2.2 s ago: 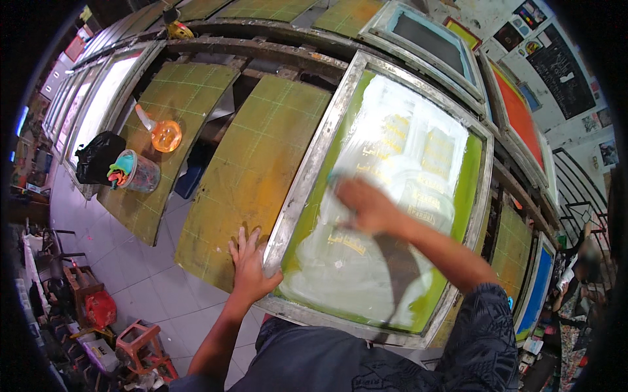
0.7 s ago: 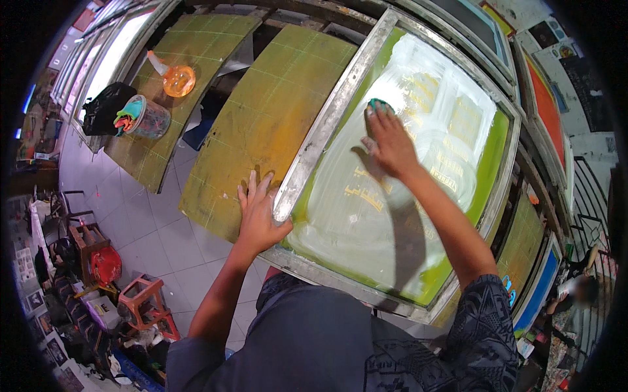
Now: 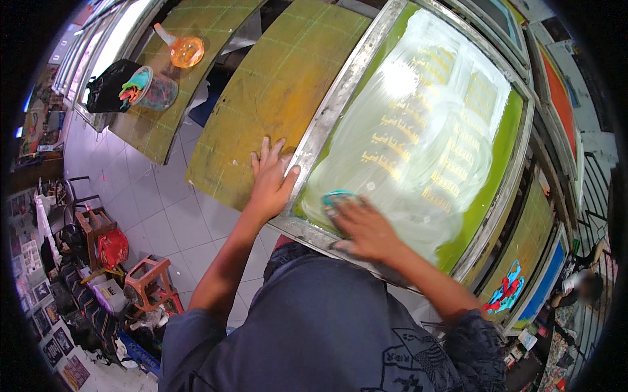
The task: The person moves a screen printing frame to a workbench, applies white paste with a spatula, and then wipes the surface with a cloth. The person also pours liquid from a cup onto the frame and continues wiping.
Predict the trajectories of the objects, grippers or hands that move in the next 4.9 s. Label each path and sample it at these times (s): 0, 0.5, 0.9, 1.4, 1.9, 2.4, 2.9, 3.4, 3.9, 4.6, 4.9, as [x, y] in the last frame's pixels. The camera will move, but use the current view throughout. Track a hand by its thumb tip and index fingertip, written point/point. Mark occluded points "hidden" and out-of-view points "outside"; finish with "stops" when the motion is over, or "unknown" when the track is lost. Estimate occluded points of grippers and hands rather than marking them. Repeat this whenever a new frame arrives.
small teal wiping cloth: [337, 200] [400, 184] [405, 221] [433, 233] [441, 204] [493, 109] [446, 47] [505, 81] [470, 67] [482, 56] [481, 52]
left hand: [296, 169]/[291, 159] [296, 168]/[293, 154] [297, 163]/[295, 149] [300, 158]/[298, 142] [304, 162]/[299, 143] [309, 178]/[301, 149] [314, 182]/[308, 153] [314, 178]/[307, 151] [310, 178]/[304, 150] [316, 174]/[309, 146] [315, 178]/[305, 150]
right hand: [333, 245]/[330, 206] [381, 221]/[393, 185] [380, 251]/[398, 221] [398, 247]/[429, 231] [410, 229]/[435, 203] [480, 130]/[489, 109] [427, 63]/[439, 48] [483, 73]/[499, 76] [451, 73]/[470, 67] [458, 45]/[477, 55] [464, 50]/[476, 50]

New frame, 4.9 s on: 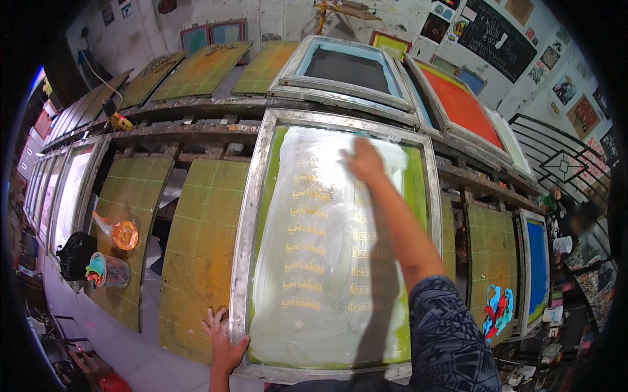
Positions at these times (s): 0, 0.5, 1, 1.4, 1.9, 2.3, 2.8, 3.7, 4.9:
small teal wiping cloth: [360, 140] [353, 137] [335, 132] [319, 128] [394, 142] [347, 154] [275, 175] [294, 189] [365, 129]
right hand: [341, 152]/[356, 139] [325, 139]/[344, 138] [388, 155]/[387, 147] [323, 138]/[324, 139] [398, 150]/[396, 148] [377, 144]/[377, 143] [290, 178]/[279, 177] [292, 222]/[290, 193] [366, 142]/[367, 143]

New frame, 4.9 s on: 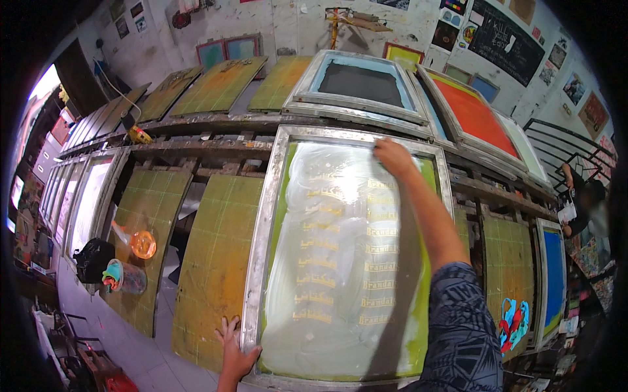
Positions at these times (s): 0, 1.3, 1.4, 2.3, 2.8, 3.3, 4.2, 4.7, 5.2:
small teal wiping cloth: [378, 143] [400, 158] [384, 155] [321, 189] [342, 217] [328, 223] [353, 280] [309, 254] [320, 173]
right hand: [379, 156]/[380, 157] [403, 161]/[401, 159] [386, 158]/[384, 156] [307, 221]/[315, 192] [326, 251]/[337, 220] [312, 258]/[321, 224] [322, 316]/[347, 283] [290, 293]/[303, 259] [307, 197]/[317, 171]

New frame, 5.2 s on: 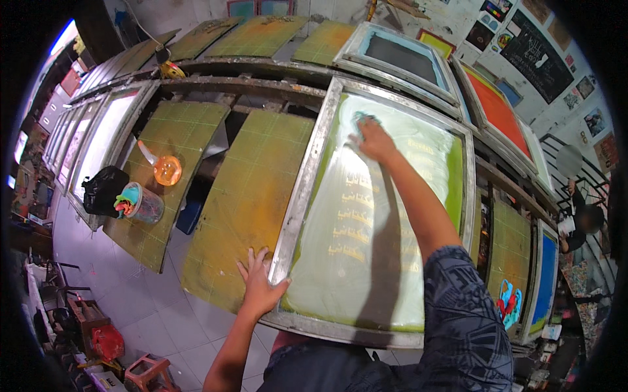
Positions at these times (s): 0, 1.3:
small teal wiping cloth: [363, 121] [354, 179]
right hand: [349, 139]/[359, 119] [327, 214]/[349, 176]

